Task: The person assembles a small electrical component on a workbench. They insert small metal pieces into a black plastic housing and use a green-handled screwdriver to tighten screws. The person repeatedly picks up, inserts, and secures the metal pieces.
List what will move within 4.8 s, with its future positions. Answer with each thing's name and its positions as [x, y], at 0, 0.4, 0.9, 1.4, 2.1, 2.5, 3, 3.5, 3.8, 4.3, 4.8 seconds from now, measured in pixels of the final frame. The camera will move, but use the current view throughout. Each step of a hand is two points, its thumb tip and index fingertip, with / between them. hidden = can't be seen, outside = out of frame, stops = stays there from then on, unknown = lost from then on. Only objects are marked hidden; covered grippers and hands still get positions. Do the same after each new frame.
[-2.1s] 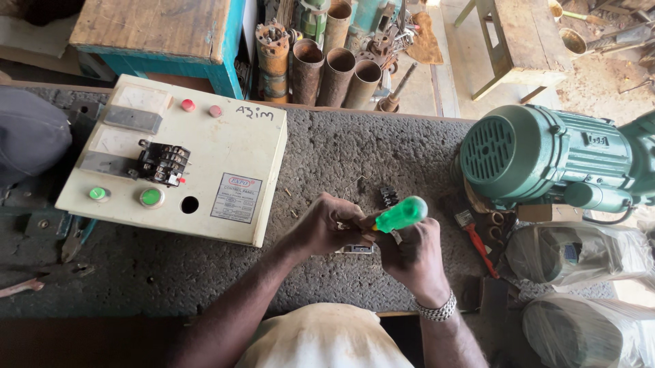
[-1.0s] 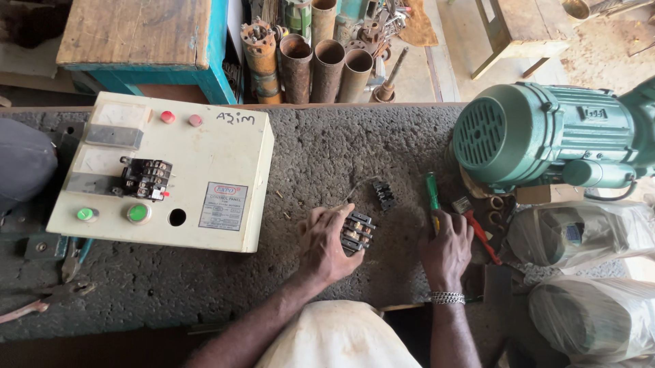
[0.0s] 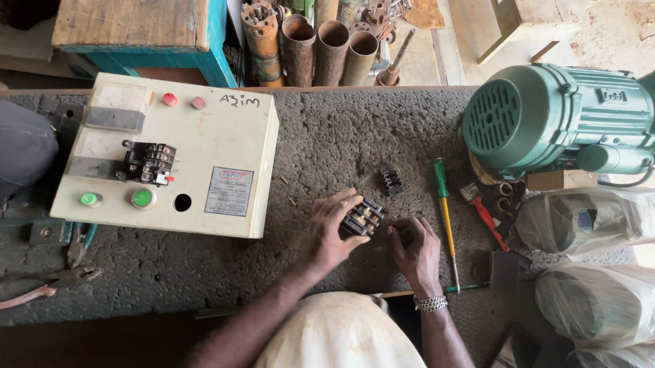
left hand: [374, 239]/[361, 194] [303, 227]/[299, 203] [309, 188]/[304, 187] [305, 191]/[303, 189] [303, 191]/[298, 190] [298, 186]/[298, 199] [303, 202]/[301, 199] [297, 196]/[298, 199] [298, 200]/[300, 200] stops
right hand: [390, 229]/[397, 224] [372, 240]/[391, 201] [352, 235]/[381, 199] [352, 231]/[381, 198] [353, 235]/[379, 200] [358, 238]/[385, 202] [356, 247]/[379, 207] [351, 241]/[379, 207] [350, 243]/[379, 207] stops

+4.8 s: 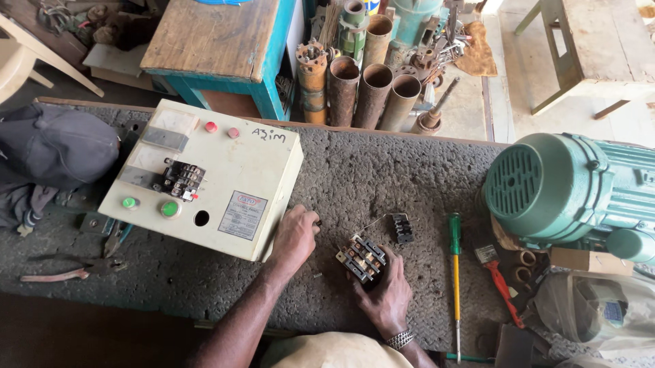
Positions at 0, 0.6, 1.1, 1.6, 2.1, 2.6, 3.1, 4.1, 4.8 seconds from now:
black contactor with metal contacts and wire: [362, 259] [352, 263] [371, 248] [379, 245] stops
small metal piece: hidden hidden [344, 247] [349, 259] [355, 271] [360, 285] [369, 281] [378, 270] [374, 275]
left hand: [314, 227]/[314, 220] [311, 227]/[310, 228] [340, 250]/[341, 248] [363, 302]/[362, 301] [350, 287]/[347, 285] [359, 285]/[355, 278] [366, 279]/[368, 275] [372, 270]/[376, 272] [369, 274]/[367, 277]
right hand: [352, 277]/[384, 247] [342, 288]/[372, 252] [376, 281]/[394, 224] [364, 317]/[374, 291] [361, 299]/[362, 286] [360, 295]/[364, 284] [370, 290]/[372, 283] [379, 278]/[381, 272] [374, 282]/[379, 271]

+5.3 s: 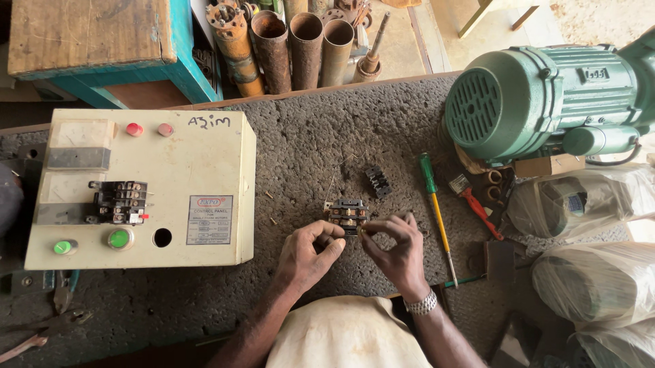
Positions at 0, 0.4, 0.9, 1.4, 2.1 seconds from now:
small metal piece: [359, 230] [348, 223] stops

